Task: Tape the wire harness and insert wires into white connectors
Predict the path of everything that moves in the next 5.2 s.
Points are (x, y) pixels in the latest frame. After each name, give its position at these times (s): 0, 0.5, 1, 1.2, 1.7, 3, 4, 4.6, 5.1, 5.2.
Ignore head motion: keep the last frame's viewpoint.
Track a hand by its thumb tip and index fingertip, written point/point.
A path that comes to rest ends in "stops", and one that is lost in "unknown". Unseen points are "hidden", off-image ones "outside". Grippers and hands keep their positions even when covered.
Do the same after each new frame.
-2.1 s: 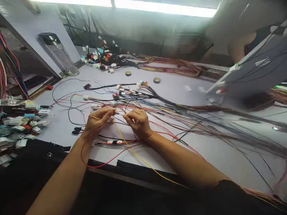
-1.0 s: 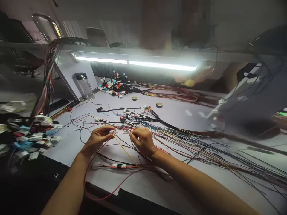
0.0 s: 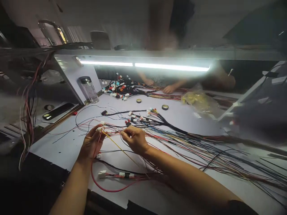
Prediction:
right hand: (122, 133)/(123, 138) (107, 133)/(109, 140) (107, 133)/(108, 138) (107, 133)/(108, 139) (106, 132)/(106, 138) (105, 135)/(106, 137) (133, 127)/(131, 131) (134, 128)/(133, 130) (133, 128)/(132, 130) (130, 128)/(130, 130)

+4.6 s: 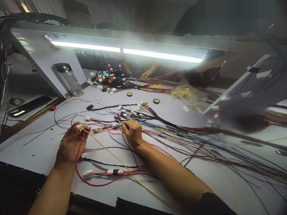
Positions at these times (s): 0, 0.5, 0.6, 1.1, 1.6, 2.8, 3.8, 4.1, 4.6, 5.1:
white connector with red, yellow and black wires: (80, 127) (81, 127) (81, 128) (84, 131) (84, 132) (92, 134) (94, 137) (94, 137) (93, 137) (91, 136)
left hand: (77, 127)/(77, 125) (79, 128)/(79, 124) (79, 128)/(79, 124) (80, 133)/(80, 128) (80, 133)/(82, 128) (97, 133)/(98, 129) (100, 135)/(103, 133) (100, 135)/(103, 134) (99, 135)/(103, 134) (95, 133)/(99, 128)
right hand: (123, 123)/(122, 126) (122, 124)/(121, 126) (118, 124)/(118, 126) (97, 128)/(99, 135) (93, 130)/(94, 129) (106, 127)/(107, 134) (105, 132)/(107, 137) (104, 132)/(106, 137) (103, 133)/(104, 137) (104, 131)/(105, 134)

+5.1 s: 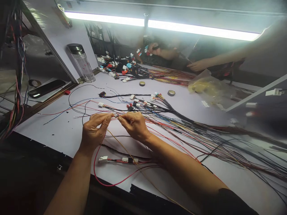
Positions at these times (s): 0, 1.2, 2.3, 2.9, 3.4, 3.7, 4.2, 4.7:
white connector with red, yellow and black wires: (106, 122) (92, 126) (106, 115) (108, 116) (105, 115) (106, 115) (97, 114) (93, 114)
left hand: (110, 119)/(114, 115) (94, 131)/(94, 116) (103, 115)/(104, 111) (103, 114)/(105, 111) (101, 113)/(103, 111) (101, 113)/(103, 112) (89, 109)/(93, 111) (86, 110)/(89, 111)
right hand: (118, 119)/(119, 122) (122, 128)/(122, 132) (114, 122)/(114, 124) (112, 121)/(114, 124) (111, 120)/(111, 123) (112, 120)/(112, 123) (109, 119)/(110, 122) (99, 116)/(101, 119)

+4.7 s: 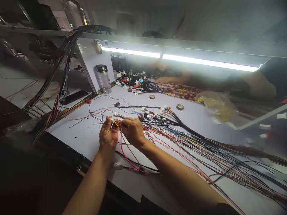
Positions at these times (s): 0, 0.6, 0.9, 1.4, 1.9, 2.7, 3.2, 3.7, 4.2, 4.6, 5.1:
white connector with red, yellow and black wires: (113, 122) (116, 121) (117, 120) (118, 121) (113, 120) (113, 118) (113, 118) (115, 120) (116, 121) (120, 122) (121, 122)
left hand: (109, 118)/(110, 119) (114, 119)/(114, 117) (115, 119)/(116, 117) (116, 120)/(117, 119) (109, 117)/(110, 119) (114, 114)/(111, 117) (113, 113)/(110, 117) (111, 118)/(111, 118) (112, 120)/(113, 118) (117, 120)/(116, 118) (118, 120)/(118, 119)
right hand: (118, 123)/(119, 126) (120, 123)/(121, 127) (122, 125)/(121, 126) (124, 125)/(122, 124) (136, 125)/(136, 126) (163, 115)/(161, 116) (164, 114)/(162, 117) (128, 122)/(128, 127) (122, 127)/(127, 133) (123, 124)/(128, 133) (124, 126)/(121, 127)

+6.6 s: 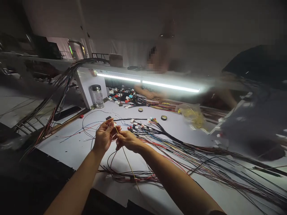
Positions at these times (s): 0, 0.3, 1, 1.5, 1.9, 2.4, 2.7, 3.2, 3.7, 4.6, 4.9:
white connector with red, yellow and black wires: (114, 124) (117, 119) (111, 113) (118, 109) (124, 107) (116, 113) (106, 117) (92, 127) (86, 135) (87, 134) (91, 131)
small white connector with thin dark wires: (107, 126) (107, 126) (107, 126) (107, 126) (107, 126) (107, 126) (107, 126) (107, 126) (107, 126) (104, 126) (101, 135)
left hand: (113, 123)/(112, 120) (118, 117)/(115, 117) (113, 115)/(116, 117) (121, 114)/(122, 119) (125, 132)/(128, 137) (119, 128)/(121, 125) (110, 118)/(113, 122) (97, 127)/(98, 129) (91, 133)/(94, 137) (94, 131)/(97, 133) (97, 131)/(100, 134)
right hand: (114, 134)/(113, 141) (127, 139)/(127, 144) (131, 150)/(128, 152) (128, 116)/(129, 124) (124, 101)/(121, 109) (120, 118)/(119, 124) (113, 128)/(110, 134) (122, 153)/(121, 154) (120, 158)/(122, 159) (112, 130)/(113, 130) (111, 137)/(114, 139)

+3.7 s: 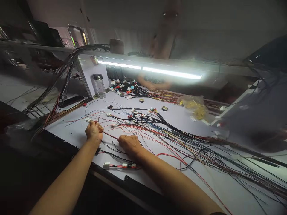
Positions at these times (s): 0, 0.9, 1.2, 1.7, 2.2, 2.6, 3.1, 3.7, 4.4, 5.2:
white connector with red, yellow and black wires: (88, 120) (89, 119) (92, 117) (95, 115) (94, 115) (94, 115) (92, 114) (88, 114) (100, 109) (90, 110)
small white connector with thin dark wires: (109, 115) (104, 114) (102, 121) (104, 120) (103, 120) (103, 119) (105, 109) (109, 113) stops
left hand: (92, 119)/(96, 123) (95, 117)/(98, 119) (98, 116)/(101, 120) (102, 117)/(102, 121) (101, 116)/(103, 120) (100, 116)/(103, 119) (92, 116)/(101, 115) (94, 116)/(97, 116) (103, 111)/(106, 111) (94, 113)/(97, 114)
right hand: (120, 142)/(121, 143) (113, 117)/(114, 118) (111, 123)/(114, 125) (114, 123)/(115, 125) (114, 123)/(115, 125) (114, 123)/(114, 125) (114, 114)/(115, 116) (104, 131)/(104, 131) (120, 137)/(118, 140) (124, 144)/(124, 140)

